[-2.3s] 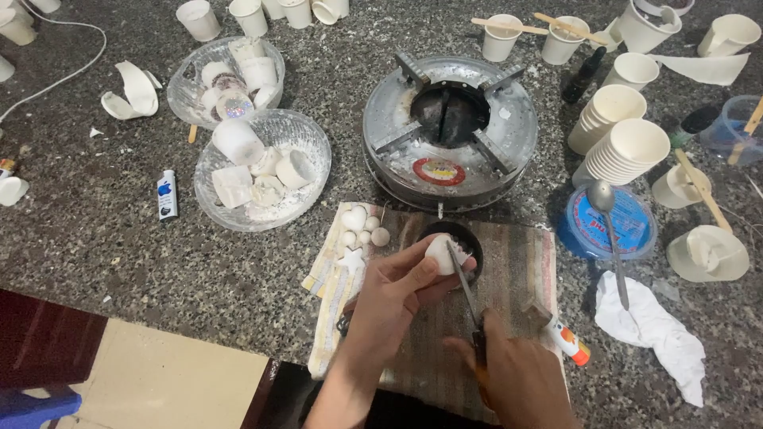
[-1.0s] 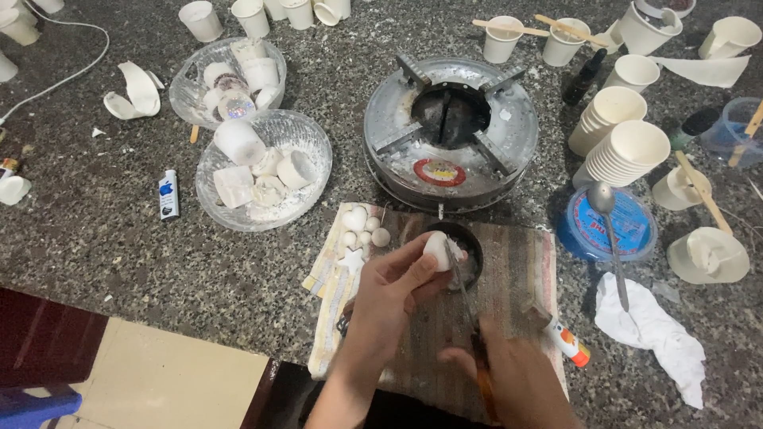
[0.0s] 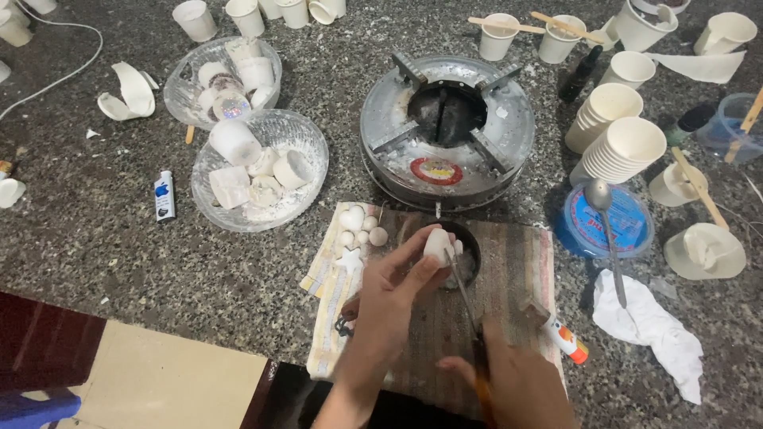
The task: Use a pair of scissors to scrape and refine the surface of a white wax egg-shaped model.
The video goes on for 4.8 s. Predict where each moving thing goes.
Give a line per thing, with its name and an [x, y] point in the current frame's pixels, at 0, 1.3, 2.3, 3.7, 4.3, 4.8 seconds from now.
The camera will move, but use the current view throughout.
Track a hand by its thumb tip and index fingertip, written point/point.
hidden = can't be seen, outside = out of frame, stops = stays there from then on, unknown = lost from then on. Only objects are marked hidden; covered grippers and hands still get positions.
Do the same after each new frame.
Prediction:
white wax model: [439, 248] [436, 256] [417, 244] [397, 247] [478, 210] [491, 210]
orange-handled scissors: [476, 331] [495, 334] [544, 347] [502, 321] [552, 246] [553, 305]
left hand: [439, 258]/[439, 226] [443, 266]/[442, 230] [421, 256]/[417, 229] [401, 260]/[393, 228] [482, 232]/[499, 186] [485, 246]/[495, 190]
right hand: [445, 368]/[486, 314] [466, 367]/[494, 351] [532, 390]/[557, 354] [467, 320]/[493, 315] [504, 268]/[525, 247] [510, 316]/[514, 299]

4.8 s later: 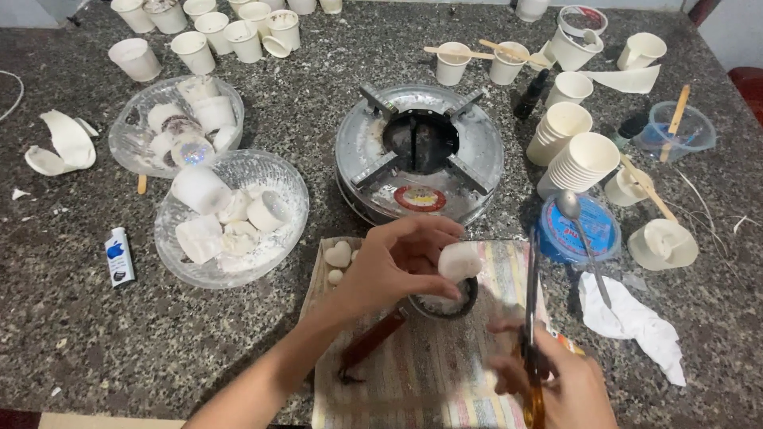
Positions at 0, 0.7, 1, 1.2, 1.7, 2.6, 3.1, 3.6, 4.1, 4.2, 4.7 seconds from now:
orange-handled scissors: [529, 340] [525, 339] [523, 351] [528, 348] [508, 347] [513, 354] [509, 357] [504, 353] [497, 368] [497, 366] [514, 345]
left hand: [459, 300]/[462, 238] [464, 293]/[465, 242] [466, 289]/[465, 242] [463, 284]/[460, 239] [468, 299]/[457, 241] [467, 296]/[462, 247] [468, 291]/[461, 245] [471, 291]/[457, 246] [469, 290]/[449, 255] [472, 287]/[447, 254] [463, 280]/[462, 219]
right hand: [490, 356]/[492, 336] [494, 362]/[524, 329] [494, 379]/[508, 318] [498, 367]/[508, 357] [477, 386]/[513, 354] [483, 403]/[525, 355] [482, 385]/[513, 339] [471, 403]/[511, 339] [470, 403]/[499, 358] [471, 402]/[500, 353] [480, 387]/[513, 325]

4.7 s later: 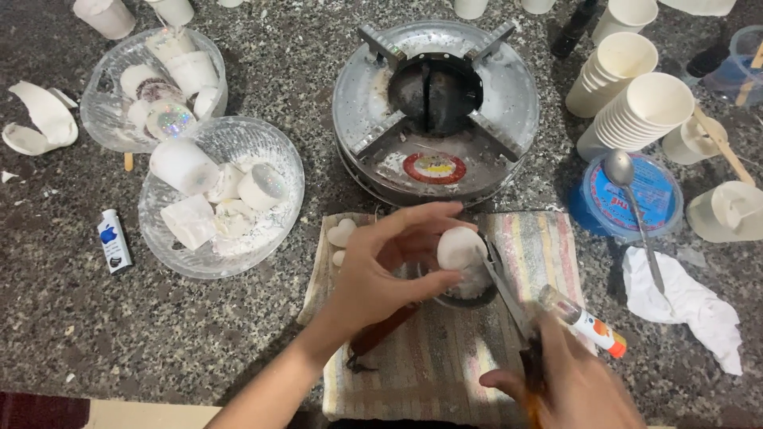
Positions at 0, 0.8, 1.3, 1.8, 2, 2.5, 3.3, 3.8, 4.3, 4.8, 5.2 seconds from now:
orange-handled scissors: [525, 331] [524, 317] [519, 323] [512, 326] [508, 329] [504, 330] [502, 330] [497, 331] [496, 332] [495, 327] [492, 326]
left hand: [463, 283]/[461, 207] [459, 279]/[453, 243] [459, 275]/[457, 241] [458, 274]/[455, 247] [457, 269]/[456, 247] [455, 266]/[453, 249] [459, 271]/[454, 243] [460, 271]/[456, 247] [457, 270]/[453, 245] stops
right hand: [488, 378]/[524, 309] [493, 358]/[548, 296] [480, 377]/[535, 302] [476, 360]/[528, 338] [474, 358]/[523, 332] [470, 356]/[511, 329] [459, 372]/[506, 336] [458, 355]/[500, 353] [460, 352]/[500, 345] [442, 373]/[502, 334] [451, 352]/[501, 342]

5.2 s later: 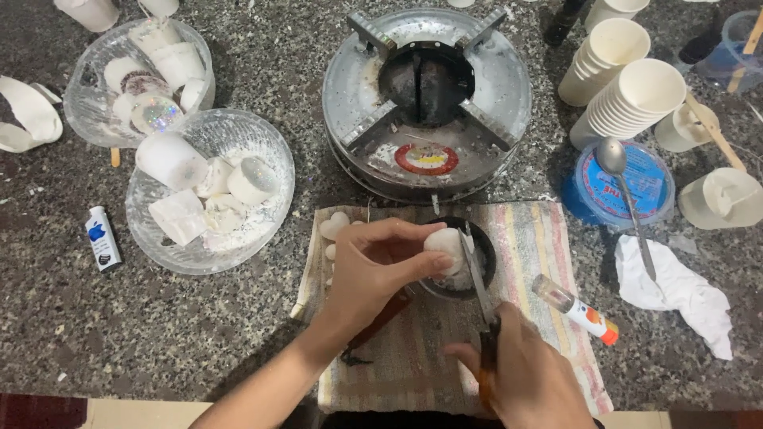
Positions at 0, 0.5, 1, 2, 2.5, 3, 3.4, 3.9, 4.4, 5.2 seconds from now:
white wax model: [444, 248] [443, 242] [441, 247] [441, 235] [431, 229] [431, 242] [430, 252] [434, 262] [456, 253] [444, 251]
orange-handled scissors: [488, 319] [488, 317] [489, 317] [494, 325] [504, 341] [508, 338] [511, 337] [487, 343] [498, 326] [507, 320]
left hand: [450, 262]/[445, 234] [449, 259]/[444, 225] [446, 263]/[440, 231] [445, 259]/[439, 220] [447, 257]/[444, 207] [452, 282]/[423, 226] [451, 291]/[442, 225] [459, 287]/[437, 256] [461, 281]/[460, 224] [459, 284]/[451, 238]
right hand: [446, 346]/[496, 335] [441, 353]/[499, 330] [454, 344]/[506, 320] [457, 365]/[482, 337] [516, 385]/[470, 377] [513, 392]/[503, 393] [505, 385]/[494, 383] [440, 405]/[486, 350] [447, 368]/[492, 333] [468, 351]/[513, 321]

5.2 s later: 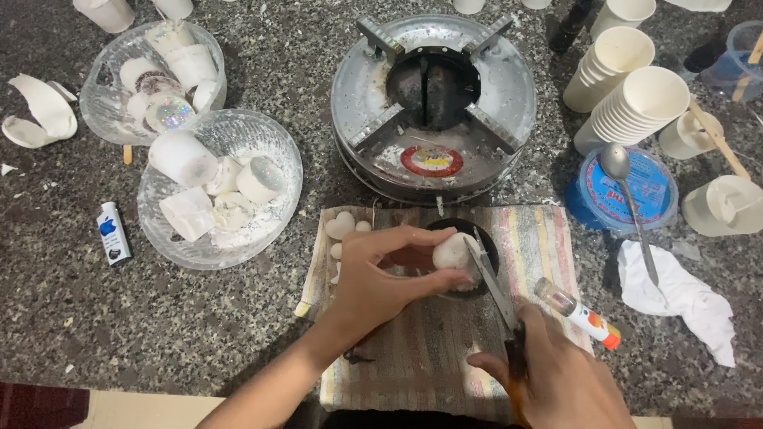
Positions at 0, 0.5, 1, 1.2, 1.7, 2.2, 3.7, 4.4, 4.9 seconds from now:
white wax model: [452, 253] [447, 248] [444, 250] [448, 249] [450, 255] [448, 238] [446, 249] stops
orange-handled scissors: [511, 324] [506, 328] [510, 331] [518, 328] [515, 334] [520, 333] [489, 330] [472, 331] [482, 335]
left hand: [466, 286]/[458, 240] [455, 267]/[451, 228] [451, 270]/[448, 237] [453, 266]/[453, 233] [453, 269]/[456, 239] [453, 267]/[451, 229] [451, 276]/[442, 225] [453, 273]/[445, 235] [462, 293]/[456, 230]
right hand: [472, 354]/[517, 325] [468, 370]/[508, 314] [482, 365]/[500, 292] [488, 377]/[499, 284] [485, 366]/[499, 338] [490, 360]/[517, 364] [450, 390]/[474, 373] [427, 364]/[462, 352] [430, 392]/[485, 354]

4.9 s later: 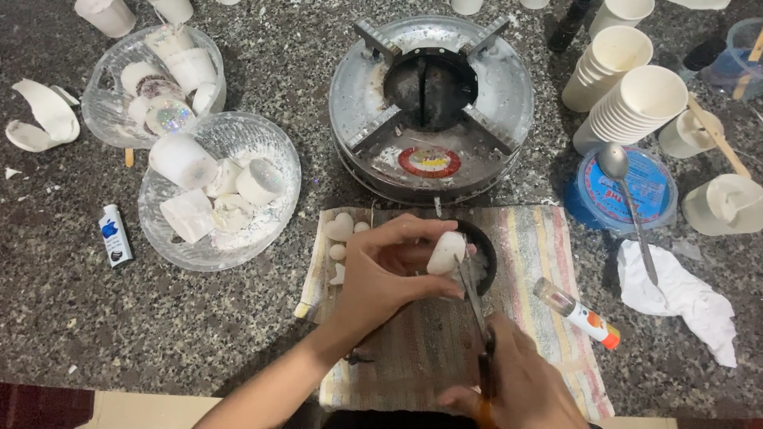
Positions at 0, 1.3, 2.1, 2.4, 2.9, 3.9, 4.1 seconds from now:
white wax model: [446, 253] [453, 258] [450, 250] [449, 247] [442, 253] [440, 241] [465, 256]
orange-handled scissors: [484, 336] [488, 333] [485, 327] [484, 327] [494, 330] [523, 347] [539, 334]
left hand: [463, 295]/[457, 231] [462, 286]/[456, 236] [459, 273]/[449, 232] [457, 271]/[449, 229] [458, 295]/[449, 239] [452, 269]/[450, 217] [452, 264]/[455, 247]
right hand: [432, 394]/[487, 356] [433, 392]/[494, 335] [434, 378]/[497, 330] [437, 361]/[493, 326] [449, 377]/[492, 342] [480, 381]/[522, 357] [543, 381]/[550, 311]

